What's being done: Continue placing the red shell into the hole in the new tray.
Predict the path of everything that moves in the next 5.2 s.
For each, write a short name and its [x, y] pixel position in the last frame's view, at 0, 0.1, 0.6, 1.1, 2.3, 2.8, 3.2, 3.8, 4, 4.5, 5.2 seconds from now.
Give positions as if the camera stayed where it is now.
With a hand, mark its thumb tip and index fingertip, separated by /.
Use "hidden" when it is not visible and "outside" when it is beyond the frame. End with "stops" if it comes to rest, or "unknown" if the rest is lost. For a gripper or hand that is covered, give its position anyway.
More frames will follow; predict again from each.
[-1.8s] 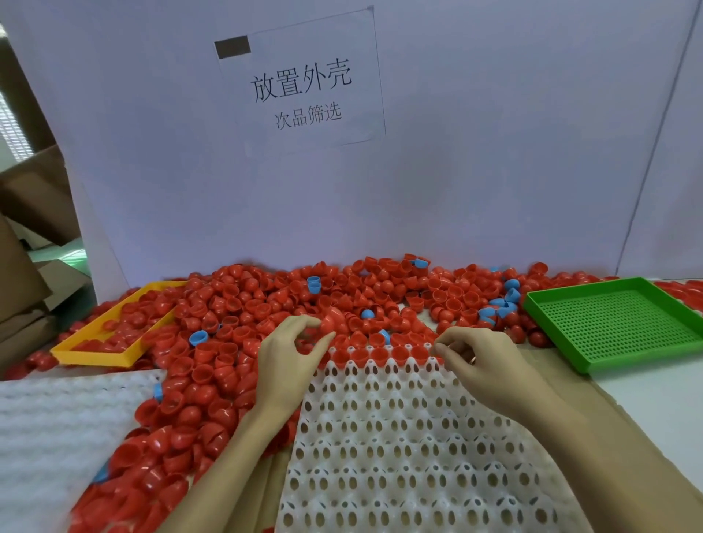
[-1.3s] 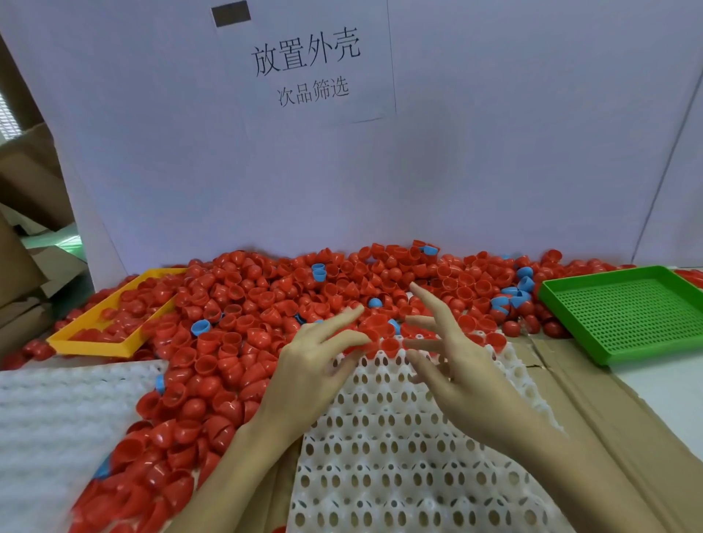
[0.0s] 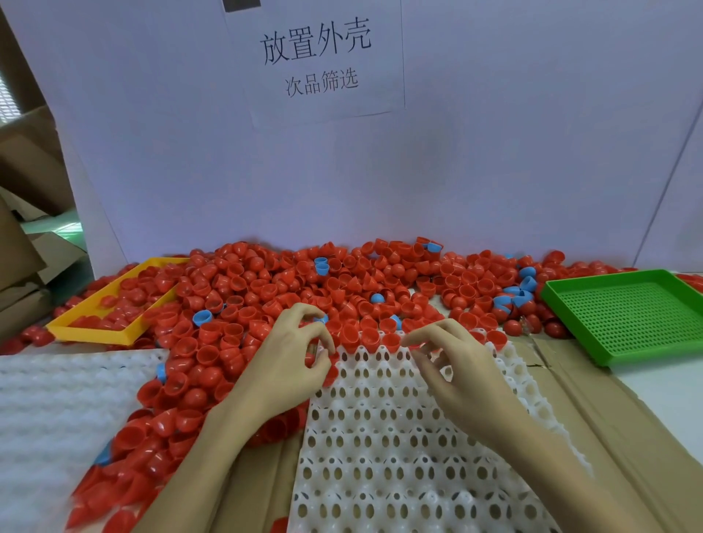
red plastic shell: hidden hidden hidden hidden [329, 342] [373, 349] [373, 332] [384, 331] [366, 346] [348, 359] [333, 365]
red plastic shell: hidden hidden hidden hidden hidden [400, 356] [384, 358] [391, 358] hidden hidden hidden
left hand: [325, 348]/[333, 353] [329, 356]/[334, 360] [334, 333]/[337, 329] [322, 331]/[331, 321] [355, 351]/[350, 330] [385, 359]/[372, 326] [377, 345]/[388, 331] [390, 344]/[393, 342] [377, 344]/[368, 336] [363, 359]/[361, 351] [364, 364]/[351, 364]
right hand: [417, 353]/[401, 344] [422, 349]/[406, 344] [422, 349]/[406, 345] [421, 352]/[403, 350] [417, 353]/[401, 340] [391, 370]/[387, 332] [389, 366]/[384, 330] [386, 373]/[398, 301] [396, 352]/[408, 286] [413, 343]/[414, 292] [416, 345]/[415, 298]

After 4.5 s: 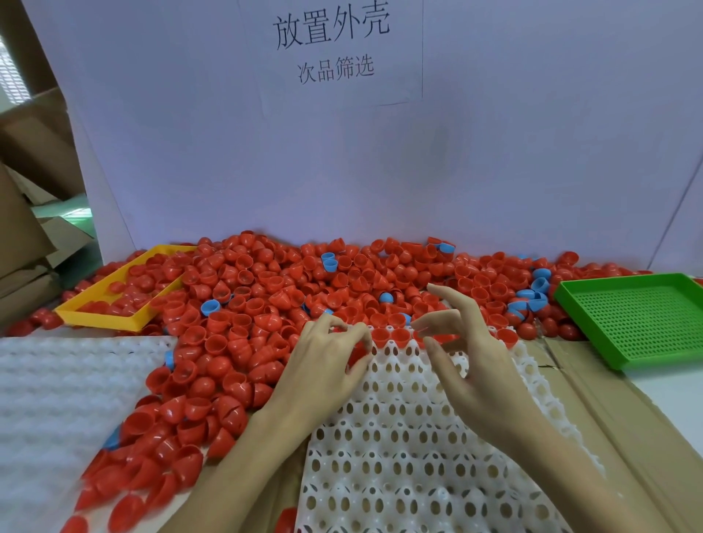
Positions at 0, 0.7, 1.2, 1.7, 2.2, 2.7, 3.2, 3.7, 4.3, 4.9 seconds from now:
red plastic shell: [358, 353] [343, 359] [358, 369] stops
red plastic shell: hidden hidden hidden hidden [382, 321] [378, 320] [400, 334] [401, 333] [388, 351] [380, 369]
left hand: [373, 354]/[371, 345] [374, 359]/[361, 358] [303, 322]/[290, 308] [289, 311]/[293, 307] [381, 336]/[372, 291] [378, 335]/[381, 301] [394, 344]/[394, 312] [389, 335]/[398, 335] [396, 363]/[395, 347] [311, 314]/[303, 301]
right hand: [426, 339]/[429, 288] [428, 341]/[429, 293] [425, 343]/[424, 298] [426, 346]/[422, 303] [408, 348]/[406, 308] [416, 343]/[415, 313] [419, 344]/[414, 323] [410, 351]/[405, 337] [417, 347]/[405, 327] [422, 349]/[408, 328]

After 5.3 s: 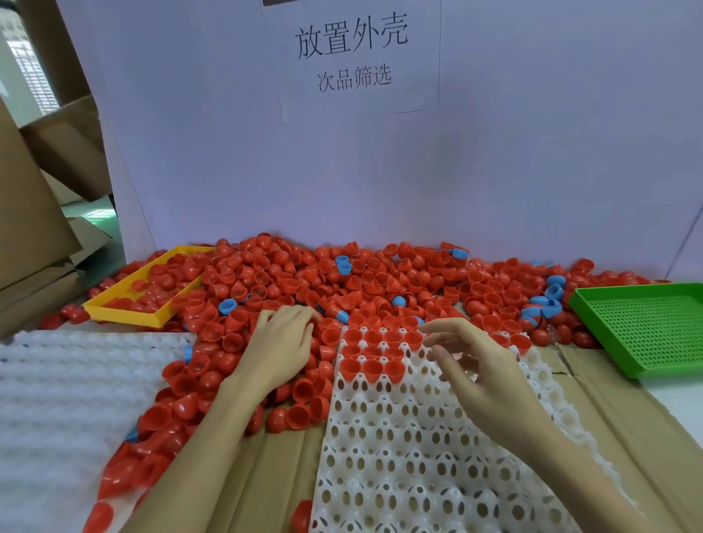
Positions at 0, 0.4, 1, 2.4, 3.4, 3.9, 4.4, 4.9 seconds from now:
red plastic shell: hidden hidden [339, 301] [408, 349] hidden hidden hidden [421, 357]
red plastic shell: hidden hidden hidden hidden hidden hidden [357, 301] [390, 367]
left hand: [308, 322]/[318, 315] [318, 335]/[321, 326] [331, 298]/[341, 285] [394, 328]/[414, 318] [312, 320]/[315, 289] [328, 289]/[322, 282] [362, 308]/[366, 306] [407, 379]/[382, 379]
right hand: [436, 351]/[422, 332] [434, 353]/[419, 337] [431, 352]/[419, 332] [431, 356]/[412, 336] [433, 353]/[417, 339] [436, 352]/[417, 345] [436, 349]/[421, 332] [413, 376]/[405, 352]

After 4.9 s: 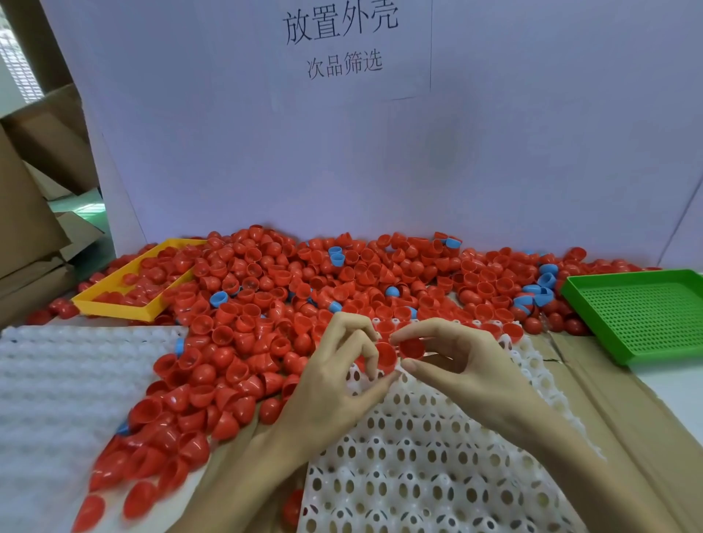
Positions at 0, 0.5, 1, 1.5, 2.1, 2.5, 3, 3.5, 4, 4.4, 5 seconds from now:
red plastic shell: [412, 346] [411, 352] [410, 357] stops
red plastic shell: [381, 356] [374, 335] hidden hidden hidden hidden hidden hidden hidden hidden hidden
red plastic shell: hidden hidden hidden hidden hidden hidden [346, 275] [407, 338] [410, 360] [421, 353] [397, 358]
left hand: [398, 367]/[373, 368] [380, 346]/[384, 319] [367, 341]/[373, 317] [387, 388]/[396, 384] [350, 322]/[353, 313] [381, 280]/[372, 272] [347, 279]/[346, 268] [391, 352]/[403, 330] [399, 362]/[397, 330] [400, 363]/[403, 336] [408, 368]/[404, 329]
right hand: [403, 365]/[396, 341] [412, 350]/[399, 330] [420, 340]/[430, 352] [423, 356]/[409, 349] [433, 357]/[404, 339] [437, 362]/[405, 340] [435, 362]/[405, 340] [427, 337]/[435, 287] [415, 359]/[400, 348] [430, 334]/[406, 353] [397, 360]/[391, 341]

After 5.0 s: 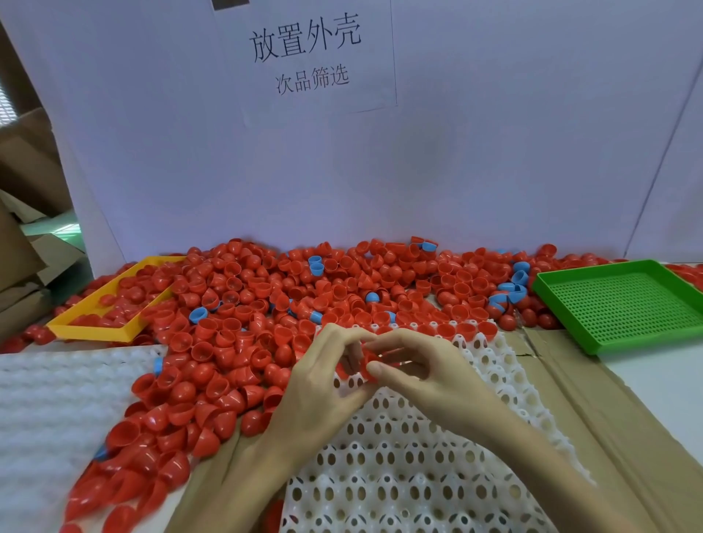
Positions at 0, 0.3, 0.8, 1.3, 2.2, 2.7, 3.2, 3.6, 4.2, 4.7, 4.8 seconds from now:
red plastic shell: [370, 363] [369, 355] [383, 358] [417, 357] [413, 365] stops
red plastic shell: hidden hidden hidden hidden hidden hidden [368, 297] [395, 353] [393, 342] [398, 352] [400, 354]
left hand: [382, 373]/[376, 334] [388, 376]/[378, 327] [374, 363]/[366, 319] [383, 387]/[383, 353] [354, 272]/[352, 270] [359, 280]/[357, 279] [383, 302]/[379, 286] [398, 362]/[383, 347] [393, 361]/[381, 337] [387, 358]/[375, 329] [388, 358]/[376, 329]
right hand: [371, 365]/[365, 347] [385, 367]/[368, 346] [371, 364]/[362, 343] [411, 357]/[410, 358] [409, 343]/[403, 342] [407, 343]/[402, 333] [415, 339]/[407, 328] [398, 348]/[391, 346] [416, 323]/[397, 342] [397, 357]/[381, 339] [399, 358]/[379, 346]

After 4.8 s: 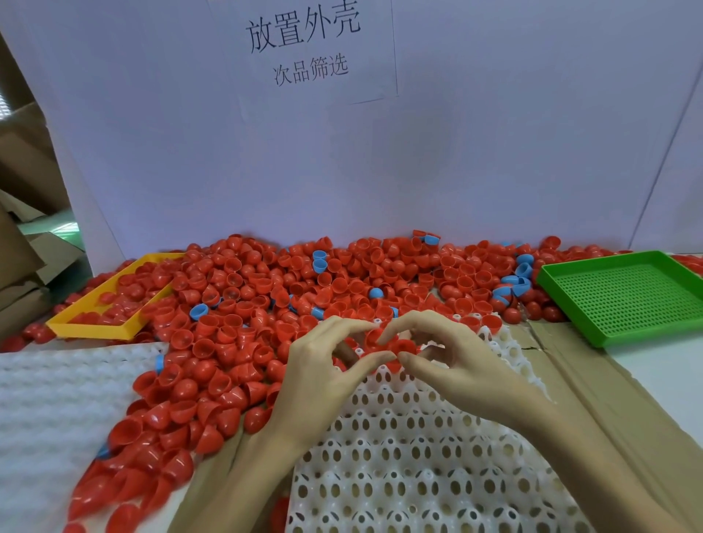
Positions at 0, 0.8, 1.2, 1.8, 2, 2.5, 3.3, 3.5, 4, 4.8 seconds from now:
red plastic shell: [404, 348] [439, 356] stops
red plastic shell: hidden hidden hidden [377, 278] [380, 311] [408, 343] [384, 342] [393, 340] [459, 338] hidden
left hand: [392, 353]/[380, 324] [402, 384]/[399, 362] [388, 299]/[379, 279] [388, 272]/[393, 273] [389, 309]/[398, 304] [392, 354]/[390, 345] [373, 335]/[371, 306] [390, 344]/[383, 326] [386, 358]/[391, 343] [384, 309]/[395, 308]
right hand: [403, 352]/[383, 340] [438, 337]/[430, 335] [438, 335]/[432, 330] [446, 334]/[435, 329] [453, 321]/[440, 309] [401, 345]/[394, 332] [398, 352]/[395, 350] [399, 349]/[401, 349] [442, 334]/[457, 339] [445, 333]/[457, 349]

